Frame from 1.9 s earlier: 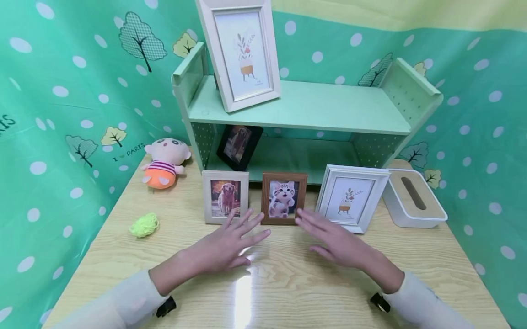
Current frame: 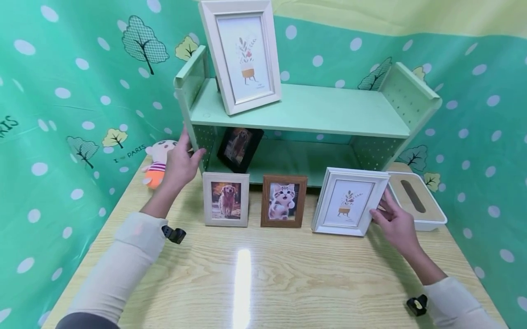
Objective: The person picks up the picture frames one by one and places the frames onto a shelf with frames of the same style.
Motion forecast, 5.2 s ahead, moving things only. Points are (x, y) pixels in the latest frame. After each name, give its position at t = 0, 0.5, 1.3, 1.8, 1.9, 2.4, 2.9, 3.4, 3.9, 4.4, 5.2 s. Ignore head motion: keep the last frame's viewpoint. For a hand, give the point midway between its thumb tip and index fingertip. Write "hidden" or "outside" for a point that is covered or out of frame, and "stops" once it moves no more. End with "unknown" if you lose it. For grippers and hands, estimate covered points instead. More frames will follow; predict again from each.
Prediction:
large white picture frame with plant print: (349, 202) (349, 202) (347, 201) (353, 195) (354, 194) (357, 185) (362, 176) (367, 161) (371, 144) (374, 125) (380, 105)
right hand: (377, 198) (377, 198) (376, 197) (383, 192) (384, 191) (389, 182) (397, 172) (405, 156) (413, 140) (420, 120) (429, 95)

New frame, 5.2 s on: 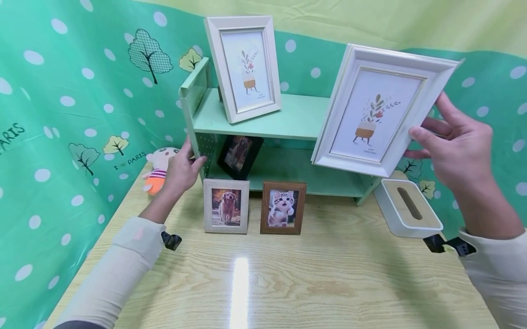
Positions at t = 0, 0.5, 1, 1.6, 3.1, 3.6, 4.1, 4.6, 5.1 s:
large white picture frame with plant print: (375, 114) (379, 102) (376, 96) (370, 91) (363, 82) (361, 81) stops
right hand: (420, 106) (422, 95) (420, 87) (413, 81) (400, 72) (397, 70) (394, 69) (398, 71) (399, 85)

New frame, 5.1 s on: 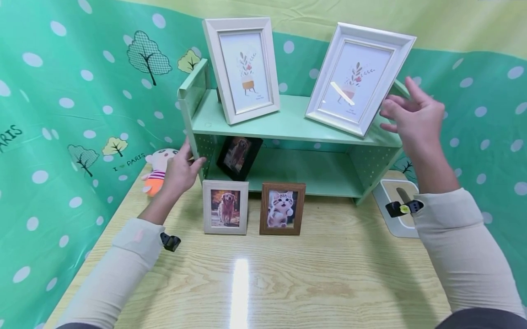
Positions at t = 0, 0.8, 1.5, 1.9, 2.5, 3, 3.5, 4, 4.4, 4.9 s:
right hand: (397, 85) (376, 120) (361, 145) (351, 158) (340, 169) (330, 179) (316, 191) (305, 198) (300, 203) (298, 208)

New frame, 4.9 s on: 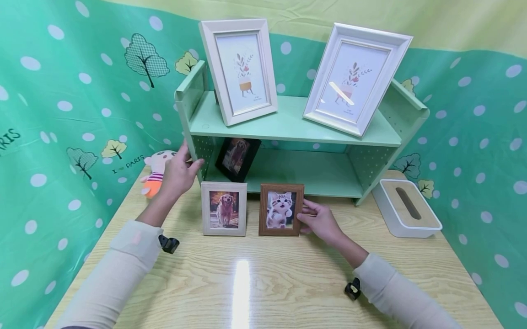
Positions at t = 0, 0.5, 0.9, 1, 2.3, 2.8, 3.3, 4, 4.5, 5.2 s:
brown frame with kitten photo: (281, 209) (281, 209) (281, 209) (282, 208) (284, 199) (285, 195) (286, 192) (284, 184) (285, 182) (287, 175)
right hand: (297, 208) (297, 209) (297, 209) (298, 208) (301, 198) (302, 194) (303, 192) (303, 186) (303, 184) (304, 180)

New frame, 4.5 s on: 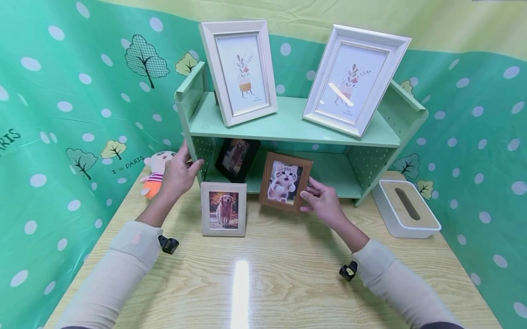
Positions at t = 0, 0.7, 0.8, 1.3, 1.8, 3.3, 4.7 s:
brown frame with kitten photo: (285, 183) (287, 176) (287, 174) (287, 170) (287, 168) (287, 162) (287, 161)
right hand: (303, 184) (303, 181) (303, 179) (302, 175) (301, 173) (298, 167) (298, 169)

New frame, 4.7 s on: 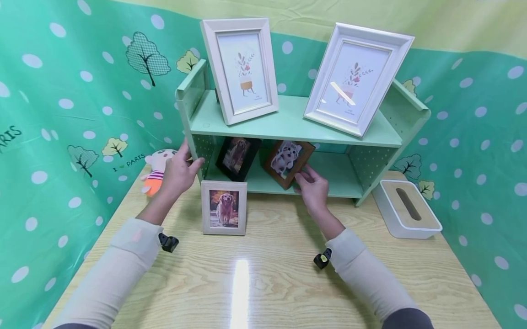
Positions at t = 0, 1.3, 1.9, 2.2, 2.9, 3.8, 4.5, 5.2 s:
right hand: (299, 168) (280, 184) (263, 193) (256, 195) (244, 201) (238, 204) stops

